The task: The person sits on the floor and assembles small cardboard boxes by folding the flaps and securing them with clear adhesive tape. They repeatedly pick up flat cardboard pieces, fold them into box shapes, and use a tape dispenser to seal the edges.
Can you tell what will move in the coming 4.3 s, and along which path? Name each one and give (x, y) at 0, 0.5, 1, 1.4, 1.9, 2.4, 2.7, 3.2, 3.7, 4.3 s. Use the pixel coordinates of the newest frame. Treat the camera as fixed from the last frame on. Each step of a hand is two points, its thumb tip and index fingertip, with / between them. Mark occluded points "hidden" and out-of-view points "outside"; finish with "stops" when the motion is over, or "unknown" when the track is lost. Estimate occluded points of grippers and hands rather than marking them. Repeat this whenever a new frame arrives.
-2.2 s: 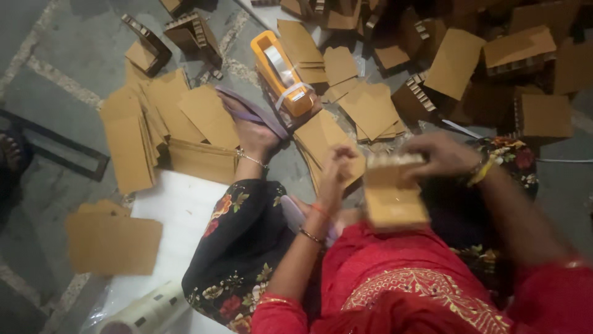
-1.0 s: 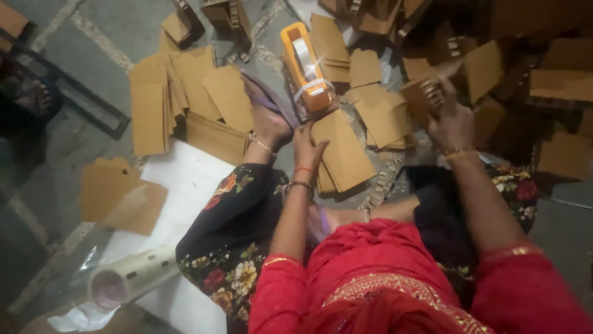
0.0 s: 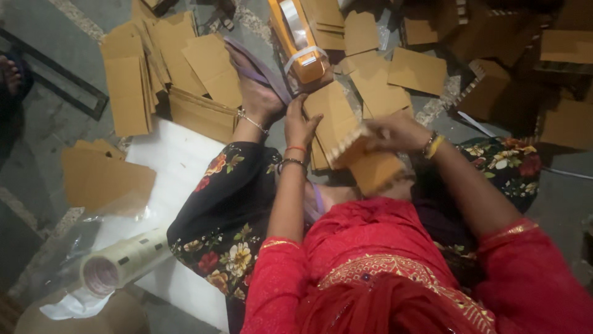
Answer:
honeycomb cardboard corner piece: (368, 160) (346, 150) (342, 148) (342, 139) (339, 154) (336, 140) (331, 125) (331, 126) (332, 121) (338, 121)
small flat cardboard sheet: (417, 71) (417, 71) (417, 71) (410, 65) (354, 137) hidden hidden hidden hidden hidden
left hand: (321, 116)/(306, 95) (320, 109)/(312, 101) (326, 145)/(329, 125) (319, 142)/(325, 122) (324, 138)/(327, 120) (320, 138)/(327, 118) (312, 126)/(319, 105) (315, 121)/(322, 101) (315, 122)/(322, 102) (316, 130)/(311, 119)
right hand: (370, 147)/(363, 128) (362, 135)/(352, 123) (357, 135)/(352, 119) (418, 78)/(418, 58) (363, 146)/(365, 124) (340, 131)/(340, 115) (326, 70)/(327, 57) (341, 120)/(346, 127) (323, 88)/(327, 86) (355, 120)/(355, 105)

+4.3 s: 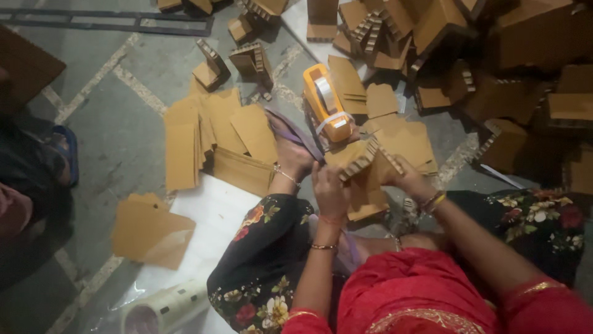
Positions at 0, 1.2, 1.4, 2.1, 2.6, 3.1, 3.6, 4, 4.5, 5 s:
honeycomb cardboard corner piece: (367, 169) (366, 170) (367, 170) (371, 180) (361, 179) (360, 176) (363, 176) (363, 179) (405, 184) (432, 54)
left hand: (347, 177)/(343, 168) (351, 174)/(355, 155) (349, 176)/(355, 157) (357, 180)/(367, 169) (345, 172)/(344, 152) (343, 169)/(341, 150) (344, 169)/(344, 152) (345, 171)/(346, 153) (388, 189)/(388, 171) (334, 169)/(335, 169)
right hand: (382, 168)/(381, 155) (370, 171)/(376, 175) (375, 167)/(380, 155) (371, 152)/(372, 146) (362, 167)/(363, 155) (348, 133)/(354, 137) (361, 160)/(364, 142) (346, 145)/(348, 143) (426, 177)/(418, 162) (443, 55)/(444, 39)

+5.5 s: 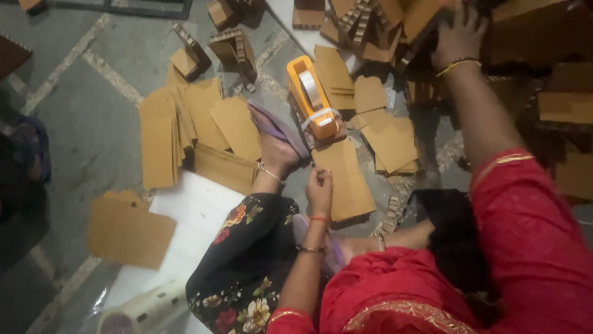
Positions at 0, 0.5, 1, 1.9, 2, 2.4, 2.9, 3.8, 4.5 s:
honeycomb cardboard corner piece: (426, 23) (356, 193) (364, 182) (359, 193) (361, 189) (369, 187) (367, 187) (367, 183) (366, 191)
small flat cardboard sheet: (391, 142) (391, 142) (391, 142) (391, 142) (391, 142) (404, 135) (409, 134) (373, 187) hidden
left hand: (329, 171)/(327, 171) (333, 180)/(324, 164) (346, 166)/(332, 143) (349, 175)/(345, 166) (351, 188)/(344, 172) (342, 190)/(346, 173) (339, 189)/(343, 173) (350, 187)/(332, 163) (357, 190)/(347, 169)
right hand: (436, 47)/(443, 26) (377, 190)/(375, 183) (371, 171)/(366, 165) (368, 173)/(355, 155) (365, 177)/(354, 161) (393, 150)/(406, 124) (410, 141)/(412, 132) (374, 178)/(374, 159) (371, 183)/(361, 164)

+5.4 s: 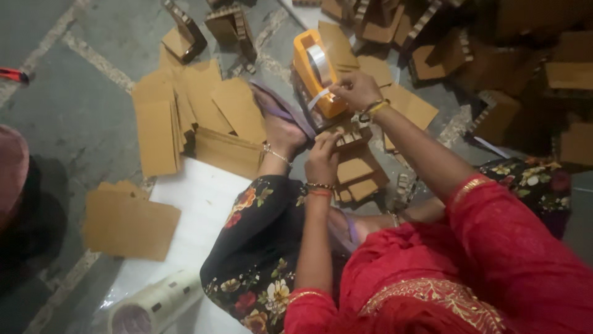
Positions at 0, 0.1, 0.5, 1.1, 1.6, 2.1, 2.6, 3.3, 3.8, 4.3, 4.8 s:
honeycomb cardboard corner piece: (353, 154) (352, 152) (356, 153) (363, 153) (367, 139) (358, 162) (357, 154) (365, 156) (379, 160) (380, 156) (368, 154)
left hand: (335, 152)/(339, 134) (336, 150)/(339, 132) (340, 151)/(341, 133) (341, 156)/(349, 137) (333, 147)/(323, 136) (343, 156)/(335, 139) (349, 148)/(348, 132) (345, 154)/(353, 133) (369, 169)/(372, 150) (351, 155)/(346, 133) (349, 150)/(343, 130)
right hand: (334, 91)/(338, 92) (344, 97)/(347, 103) (364, 143)/(371, 137) (351, 129)/(351, 131) (372, 152)/(372, 140) (354, 149)/(350, 136) (343, 102)/(347, 108) (354, 114)/(352, 113) (369, 132)/(366, 130) (369, 147)/(364, 130) (337, 86)/(340, 86)

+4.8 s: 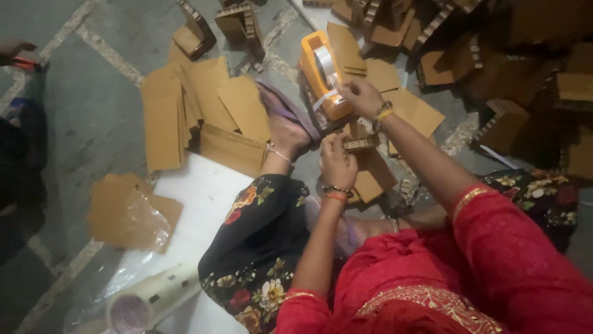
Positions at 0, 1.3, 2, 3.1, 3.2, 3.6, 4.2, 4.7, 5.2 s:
honeycomb cardboard corner piece: (367, 165) (386, 162) (441, 172) outside outside hidden hidden hidden hidden
honeycomb cardboard corner piece: hidden hidden hidden hidden hidden (496, 59) (389, 173) (396, 175) (379, 172)
long creased cardboard sheet: hidden hidden hidden (403, 155) (406, 157) (402, 158) (357, 146) hidden hidden
small flat cardboard sheet: hidden hidden hidden (422, 113) (422, 113) (422, 113) (422, 113) (422, 113) (409, 114)
left hand: (350, 156)/(345, 136) (353, 151)/(346, 134) (378, 165)/(375, 157) (379, 163)/(369, 145) (381, 164)/(369, 138) (367, 158)/(360, 147) (343, 147)/(337, 136) (390, 167)/(385, 153) (359, 167)/(365, 153)
right hand: (340, 90)/(344, 90) (343, 116)/(349, 114) (423, 159)/(417, 145) (503, 44)/(528, 23) (490, 53)/(504, 39) (490, 74)/(495, 57) (402, 160)/(412, 139) (404, 162)/(401, 147) (406, 132)/(412, 114)

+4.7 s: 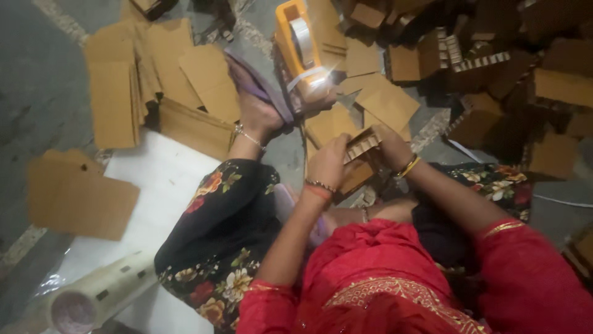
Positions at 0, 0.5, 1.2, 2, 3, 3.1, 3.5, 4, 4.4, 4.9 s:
honeycomb cardboard corner piece: (358, 161) (341, 158) (333, 157) (339, 162) (336, 138) (335, 141) (341, 136) (337, 138) (350, 155) (320, 113)
small flat cardboard sheet: (387, 103) (374, 99) (350, 160) (345, 172) hidden hidden hidden hidden hidden hidden
left hand: (351, 153)/(347, 139) (320, 152)/(327, 138) (316, 152)/(326, 136) (325, 159)/(320, 137) (322, 134)/(323, 114) (324, 134)/(324, 114) (319, 134)/(324, 114) (315, 140)/(324, 119) (337, 153)/(346, 144) (306, 133)/(285, 126)
right hand: (367, 149)/(365, 133) (371, 118)/(378, 100) (355, 165)/(355, 147) (340, 157)/(345, 134) (337, 100)/(339, 109) (345, 120)/(348, 129) (349, 128)/(361, 115) (322, 104)/(325, 107) (351, 131)/(347, 126) (340, 133)/(347, 107)

